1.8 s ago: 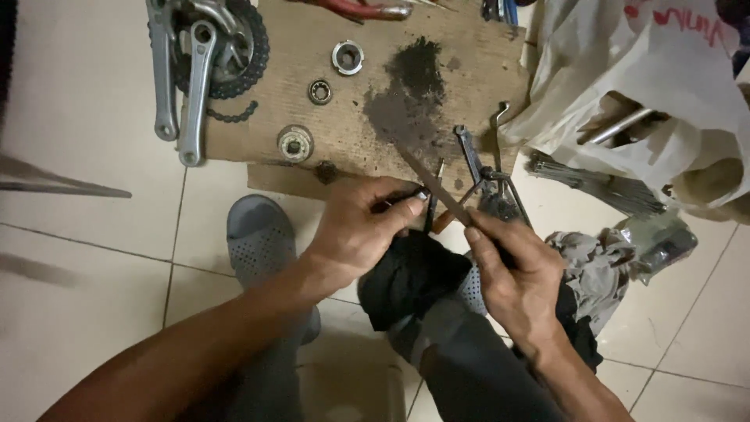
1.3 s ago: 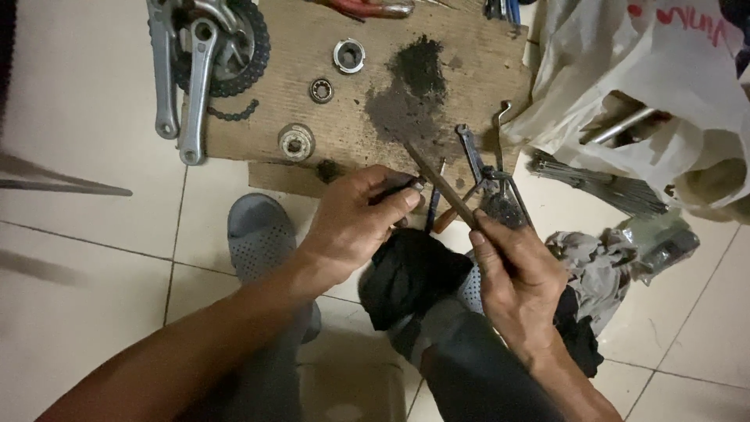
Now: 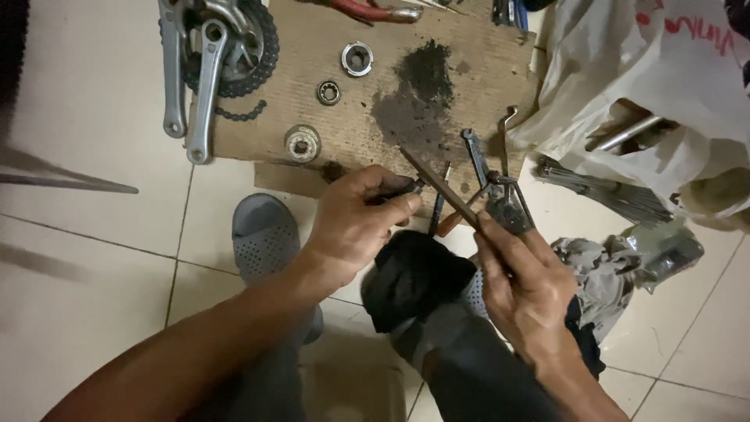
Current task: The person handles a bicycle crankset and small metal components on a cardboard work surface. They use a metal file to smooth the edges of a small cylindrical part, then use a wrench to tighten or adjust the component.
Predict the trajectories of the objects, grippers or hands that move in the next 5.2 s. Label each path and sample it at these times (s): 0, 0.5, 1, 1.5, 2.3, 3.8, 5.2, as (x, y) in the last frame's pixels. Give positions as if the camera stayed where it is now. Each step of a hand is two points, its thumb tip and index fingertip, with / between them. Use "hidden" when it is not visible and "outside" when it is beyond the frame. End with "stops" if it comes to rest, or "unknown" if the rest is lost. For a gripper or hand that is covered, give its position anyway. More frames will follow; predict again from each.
flat metal file: (454, 202) (451, 199) (496, 192) (458, 209) (496, 207) (448, 194) (444, 195)
dark cylindrical metal spindle: (394, 193) (403, 208) (404, 204) (394, 195) (404, 204) (393, 194) (392, 193)
left hand: (417, 199)/(414, 194) (432, 211)/(426, 216) (429, 206)/(421, 198) (421, 197)/(413, 193) (427, 205)/(423, 201) (415, 199)/(406, 192) (413, 193)/(404, 190)
right hand: (480, 241)/(486, 219) (475, 240)/(479, 220) (501, 224)/(505, 205) (481, 241)/(484, 225) (511, 233)/(516, 219) (476, 227)/(478, 210) (472, 226)/(470, 215)

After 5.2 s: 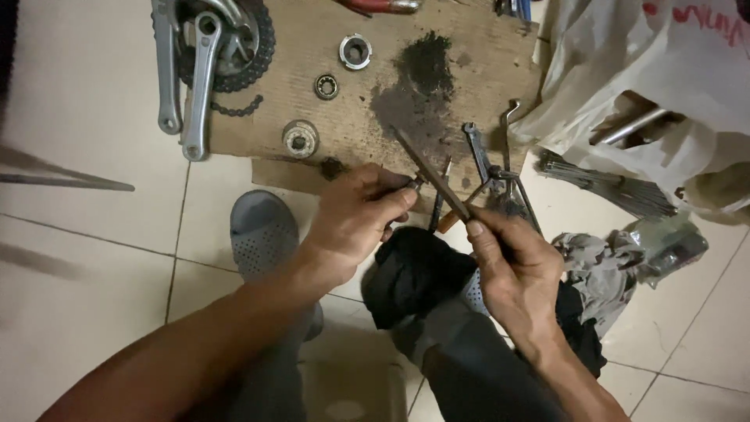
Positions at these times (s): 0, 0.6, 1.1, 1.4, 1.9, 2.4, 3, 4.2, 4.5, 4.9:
flat metal file: (445, 191) (453, 203) (443, 191) (460, 196) (453, 189) (452, 204) (446, 199) (455, 204) (465, 210) (462, 182)
dark cylindrical metal spindle: (393, 190) (394, 195) (402, 207) (396, 191) (392, 191) (391, 191) (395, 201) (399, 202) (391, 205) (390, 205)
left hand: (414, 190)/(405, 186) (416, 197)/(408, 190) (428, 203)/(423, 193) (415, 193)/(408, 189) (415, 188)/(412, 177) (413, 192)/(405, 177) (422, 205)/(417, 204) (423, 199)/(424, 196) (418, 193)/(423, 192) (410, 192)/(412, 191)
right hand: (474, 224)/(473, 212) (477, 230)/(478, 216) (469, 219)/(472, 205) (476, 216)/(476, 202) (477, 221)/(474, 207) (477, 232)/(477, 215) (475, 236)/(473, 217) (482, 227)/(478, 215) (486, 231)/(484, 217) (481, 214)/(483, 193)

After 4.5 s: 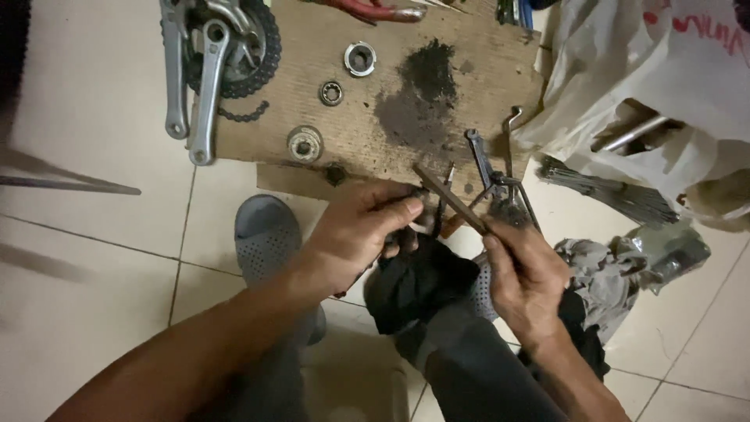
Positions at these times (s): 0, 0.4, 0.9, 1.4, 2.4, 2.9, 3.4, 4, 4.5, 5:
flat metal file: (468, 216) (464, 188) (483, 177) (459, 199) (454, 186) (483, 176) (477, 180) (477, 194) (462, 197) (479, 215)
dark cylindrical metal spindle: (395, 210) (394, 210) (401, 194) (403, 185) (411, 199) (417, 190) (410, 201) (408, 197) (410, 200) (398, 191)
left hand: (422, 199)/(426, 197) (413, 197)/(415, 197) (422, 195)/(427, 172) (423, 198)/(415, 176) (437, 212)/(433, 203) (441, 199)/(449, 181) (426, 192)/(434, 194) (435, 198)/(429, 195) (436, 203)/(426, 205) (419, 182)/(420, 182)
right hand: (489, 236)/(487, 222) (484, 219)/(486, 199) (493, 220)/(484, 211) (472, 249)/(464, 229) (478, 236)/(475, 215) (496, 231)/(488, 211) (486, 234)/(491, 208) (500, 238)/(506, 211) (488, 240)/(490, 213) (501, 238)/(499, 218)

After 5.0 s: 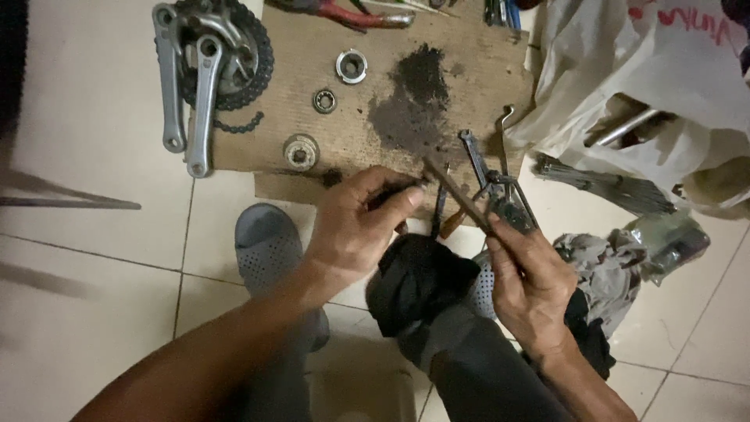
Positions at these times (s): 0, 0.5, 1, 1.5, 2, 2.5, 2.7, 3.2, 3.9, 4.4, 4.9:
flat metal file: (473, 215) (471, 215) (463, 209) (460, 203) (493, 202) (456, 196) (467, 209) (453, 203) (474, 215) (458, 209) (455, 207)
dark cylindrical metal spindle: (393, 195) (391, 194) (393, 199) (407, 210) (395, 208) (401, 202) (391, 197) (396, 203) (400, 208) (390, 206) (388, 197)
left hand: (412, 185)/(414, 185) (411, 190)/(410, 190) (416, 198)/(411, 203) (430, 208)/(425, 205) (413, 191)/(416, 201) (429, 199)/(425, 206) (416, 195)/(409, 195) (418, 200)/(409, 197) (424, 208)/(416, 206) (415, 203)/(411, 205) (411, 195)/(402, 191)
right hand: (497, 236)/(494, 216) (494, 242)/(493, 220) (490, 240)/(490, 220) (487, 232)/(483, 217) (510, 227)/(509, 208) (485, 228)/(484, 209) (491, 235)/(487, 219) (481, 231)/(477, 213) (503, 235)/(491, 220) (486, 236)/(478, 222) (483, 235)/(478, 221)

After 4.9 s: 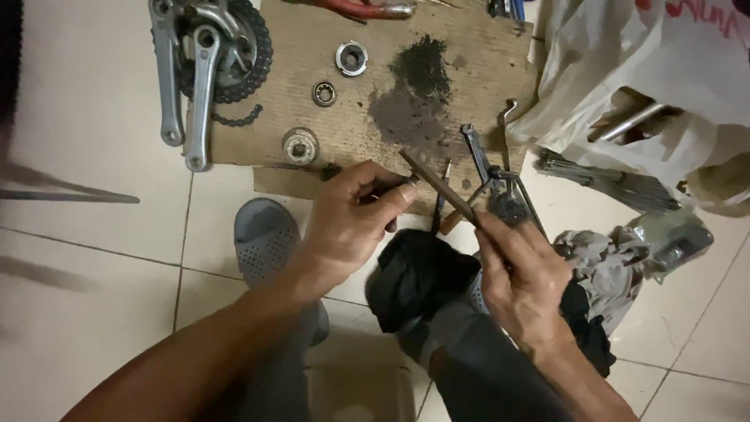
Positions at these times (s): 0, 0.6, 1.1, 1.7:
flat metal file: (456, 202) (474, 210) (457, 183) (458, 189)
left hand: (411, 189)/(402, 186) (411, 188)/(407, 190) (416, 187)/(409, 180) (414, 186)/(411, 198)
right hand: (484, 231)/(479, 216) (503, 239)/(497, 224) (468, 205)/(472, 184) (481, 212)/(480, 195)

